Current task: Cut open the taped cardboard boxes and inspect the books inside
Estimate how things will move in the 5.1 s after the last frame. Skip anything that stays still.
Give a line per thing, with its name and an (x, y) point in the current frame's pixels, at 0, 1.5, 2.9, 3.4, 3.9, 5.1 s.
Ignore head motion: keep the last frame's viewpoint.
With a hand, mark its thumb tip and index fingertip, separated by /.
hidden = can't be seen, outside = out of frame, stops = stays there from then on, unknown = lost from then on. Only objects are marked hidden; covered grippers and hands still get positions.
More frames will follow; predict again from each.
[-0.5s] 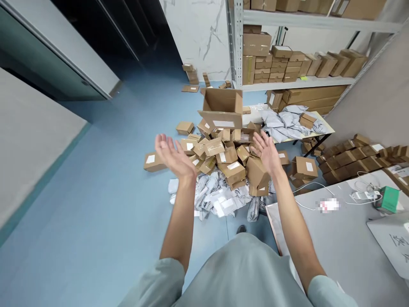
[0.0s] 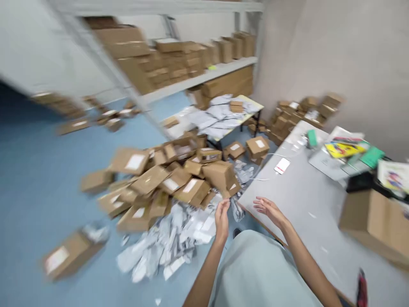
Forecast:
taped cardboard box with white label: hidden outside (343, 214) (335, 213) (340, 213) (347, 209)
left hand: (227, 201)/(229, 199) outside unknown
right hand: (260, 200)/(255, 198) outside (326, 249)/(332, 231) unknown

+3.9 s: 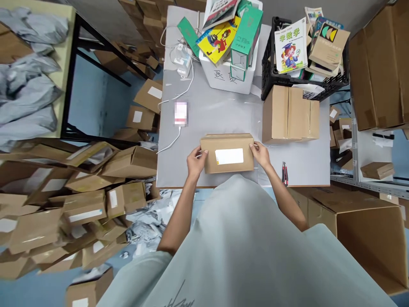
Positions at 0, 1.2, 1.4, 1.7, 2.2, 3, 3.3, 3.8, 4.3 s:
taped cardboard box with white label: (228, 153) (227, 149) (228, 153) (229, 153) (227, 149) (229, 144) (229, 144) (226, 150) (227, 152)
left hand: (207, 151)/(205, 145) (202, 152)/(201, 148) (206, 153)/(205, 151) (199, 154)/(203, 152) (208, 165)/(210, 160) (206, 146)/(206, 147) (205, 155)/(209, 154) (202, 156)/(203, 154) (203, 156)/(204, 155)
right hand: (249, 144)/(250, 144) (254, 147)/(252, 146) (253, 151)/(251, 149) (256, 153)/(252, 151) (249, 163)/(248, 160) (251, 143)/(250, 148) (253, 153)/(250, 152) stops

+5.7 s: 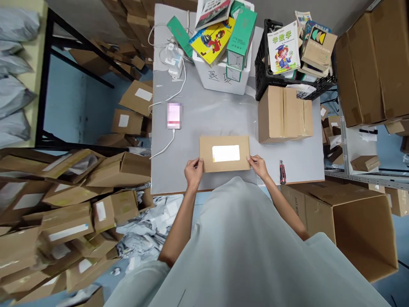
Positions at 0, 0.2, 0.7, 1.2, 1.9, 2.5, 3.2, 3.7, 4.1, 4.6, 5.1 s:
taped cardboard box with white label: (224, 153) (223, 155) (223, 155) (223, 155) (223, 155) (225, 155) (225, 155) (222, 165) (222, 163) stops
red and black utility knife: (282, 172) (282, 172) (282, 172) (282, 172) (282, 172) (280, 167) (252, 165) (253, 162) (209, 170) (208, 169) (215, 166)
large taped cardboard box: (278, 113) (278, 113) (278, 113) (290, 124) (299, 118) (295, 116) stops
small taped cardboard box: (305, 118) (305, 118) (311, 119) (320, 124) (329, 118) (323, 119) stops
left hand: (201, 159)/(202, 159) (199, 158)/(196, 155) (258, 131)/(251, 119) (281, 140)/(276, 128) (288, 138)/(284, 130) (212, 158)/(196, 148) (204, 171)/(200, 159) (198, 171)/(196, 164) (200, 169)/(194, 157) stops
right hand: (247, 157)/(245, 162) (251, 157)/(249, 157) (294, 132)/(299, 130) (301, 137)/(310, 133) (311, 133)/(318, 133) (278, 170)/(280, 168) (251, 165)/(253, 164) (249, 166)/(254, 163) (214, 174)/(208, 166) (215, 173)/(203, 166) (222, 169)/(213, 165)

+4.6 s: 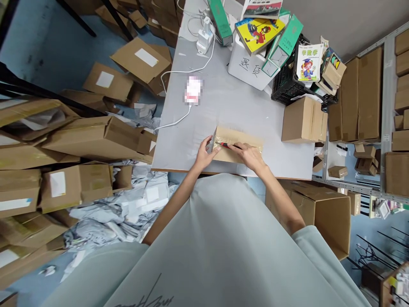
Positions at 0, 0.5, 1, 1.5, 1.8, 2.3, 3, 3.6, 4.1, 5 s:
taped cardboard box with white label: (237, 146) (236, 145) (237, 146) (234, 146) (224, 142) (233, 148) (250, 147) (247, 141) stops
red and black utility knife: (233, 148) (241, 146) (273, 154) (272, 163) (257, 162) (266, 150) (276, 146) (271, 140) (239, 145) (232, 145)
left hand: (220, 148)/(212, 136) (218, 146)/(210, 136) (219, 145)/(210, 135) (219, 145)/(211, 135) (205, 140)/(201, 133) unknown
right hand: (239, 152)/(227, 145) (248, 149)/(236, 145) (280, 157)/(271, 152) (269, 162)/(272, 165) (254, 157)/(255, 162) (263, 155)/(265, 155) (274, 150)/(277, 149) (271, 146)/(272, 139) (241, 151)/(241, 140) (237, 161)/(236, 143)

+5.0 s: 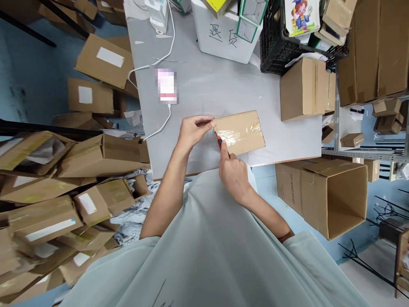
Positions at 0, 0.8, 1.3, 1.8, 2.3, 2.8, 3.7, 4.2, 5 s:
taped cardboard box with white label: (239, 133) (239, 134) (239, 134) (238, 131) (237, 130) (235, 131) (243, 141) (244, 141) (214, 138)
red and black utility knife: (220, 143) (221, 147) (257, 154) (266, 143) (264, 136) (262, 134) (269, 162) (276, 154) (249, 143)
left hand: (217, 124)/(214, 120) (219, 125)/(215, 122) (222, 124)/(222, 117) (259, 138)/(262, 127) (259, 137)/(262, 126) (257, 138)/(259, 126) (260, 144)/(263, 138) (260, 161)/(269, 135) (237, 152)/(226, 115)
right hand: (228, 161)/(223, 141) (228, 161)/(225, 143) (258, 163)/(259, 147) (267, 152)/(268, 139) (266, 145)/(266, 132) (264, 143)/(265, 130) (271, 174)/(272, 161) (274, 153)/(271, 159) (250, 138)/(248, 143)

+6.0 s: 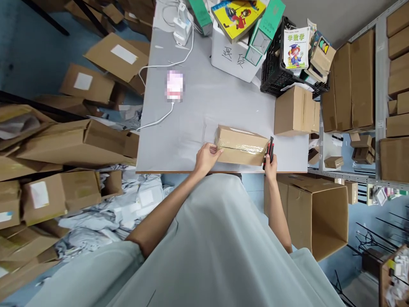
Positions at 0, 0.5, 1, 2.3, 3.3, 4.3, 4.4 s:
taped cardboard box with white label: (242, 147) (235, 147) (234, 146) (240, 146) (250, 148) (234, 145) (233, 144)
red and black utility knife: (266, 148) (263, 145) (232, 148) (282, 174) (274, 164) (224, 154) (222, 153)
left hand: (221, 151)/(217, 147) (216, 148)/(213, 149) (214, 148)/(213, 149) (236, 150)/(240, 136) (232, 147)/(237, 121) (215, 134)/(214, 131) (215, 134)/(214, 131)

